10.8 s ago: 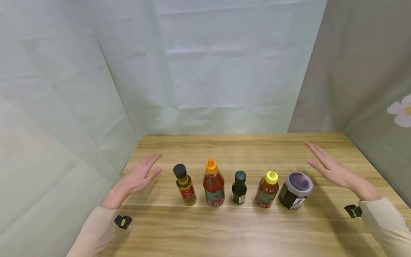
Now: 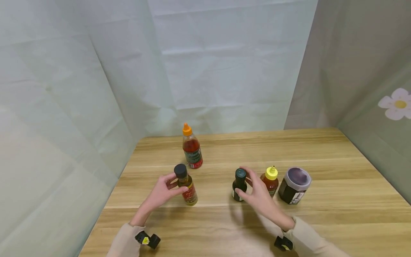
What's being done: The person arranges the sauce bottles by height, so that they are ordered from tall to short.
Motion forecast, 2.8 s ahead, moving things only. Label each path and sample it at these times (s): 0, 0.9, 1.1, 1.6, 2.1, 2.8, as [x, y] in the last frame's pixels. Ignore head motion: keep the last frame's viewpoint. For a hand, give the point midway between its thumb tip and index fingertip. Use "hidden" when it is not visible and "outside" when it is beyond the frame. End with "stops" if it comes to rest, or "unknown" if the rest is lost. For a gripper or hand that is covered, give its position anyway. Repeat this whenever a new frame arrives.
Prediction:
yellow oil bottle with black cap and red label: [186, 186] [186, 186] [186, 186] [190, 183] [199, 171] [208, 158]
left hand: [180, 181] [180, 183] [180, 183] [185, 180] [194, 167] [203, 154]

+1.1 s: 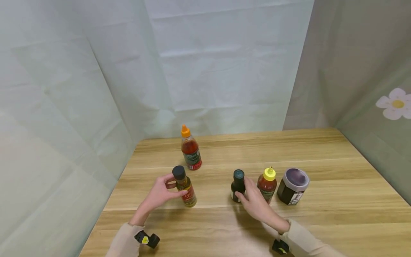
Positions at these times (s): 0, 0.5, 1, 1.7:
yellow oil bottle with black cap and red label: [185, 188] [189, 185] [198, 173] [206, 159]
left hand: [179, 184] [184, 181] [192, 169] [201, 155]

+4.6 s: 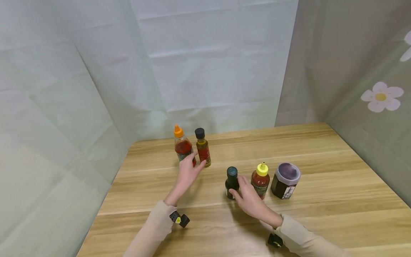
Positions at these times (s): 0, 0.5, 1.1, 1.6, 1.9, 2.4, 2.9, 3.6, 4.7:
small red sauce bottle with yellow cap: [261, 181] [261, 181] [261, 181] [261, 181] [261, 181] [261, 181] [261, 181] [260, 181] [246, 155]
left hand: [195, 157] [210, 179] [223, 185] [227, 186] stops
right hand: [225, 183] [225, 183] [224, 183] [225, 183] [228, 182] [241, 171] [257, 162] [255, 177] [238, 151]

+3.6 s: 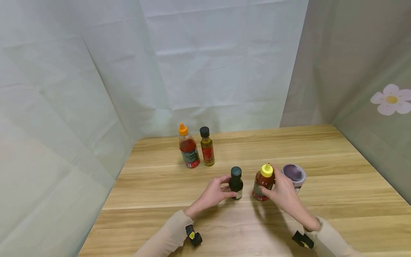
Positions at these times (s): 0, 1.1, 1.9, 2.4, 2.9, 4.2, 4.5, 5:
small red sauce bottle with yellow cap: [264, 182] [250, 155] [239, 147] [234, 148] [230, 149] stops
right hand: [259, 177] [242, 151] [231, 140] [226, 142] [222, 143] [233, 137] [237, 138] [246, 139]

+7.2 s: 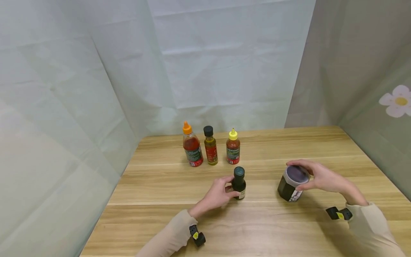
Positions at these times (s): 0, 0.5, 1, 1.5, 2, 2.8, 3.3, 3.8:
small dark sauce bottle with green cap: [239, 183] [243, 177] [249, 162] [253, 154] stops
dark jar with purple lid: [293, 183] [293, 183] [292, 182] [293, 181] [293, 182] [291, 180] [284, 161] [276, 150]
left hand: [234, 186] [238, 180] [243, 162] [248, 155] stops
right hand: [285, 176] [286, 176] [285, 176] [285, 176] [284, 176] [283, 176] [278, 155] [269, 143]

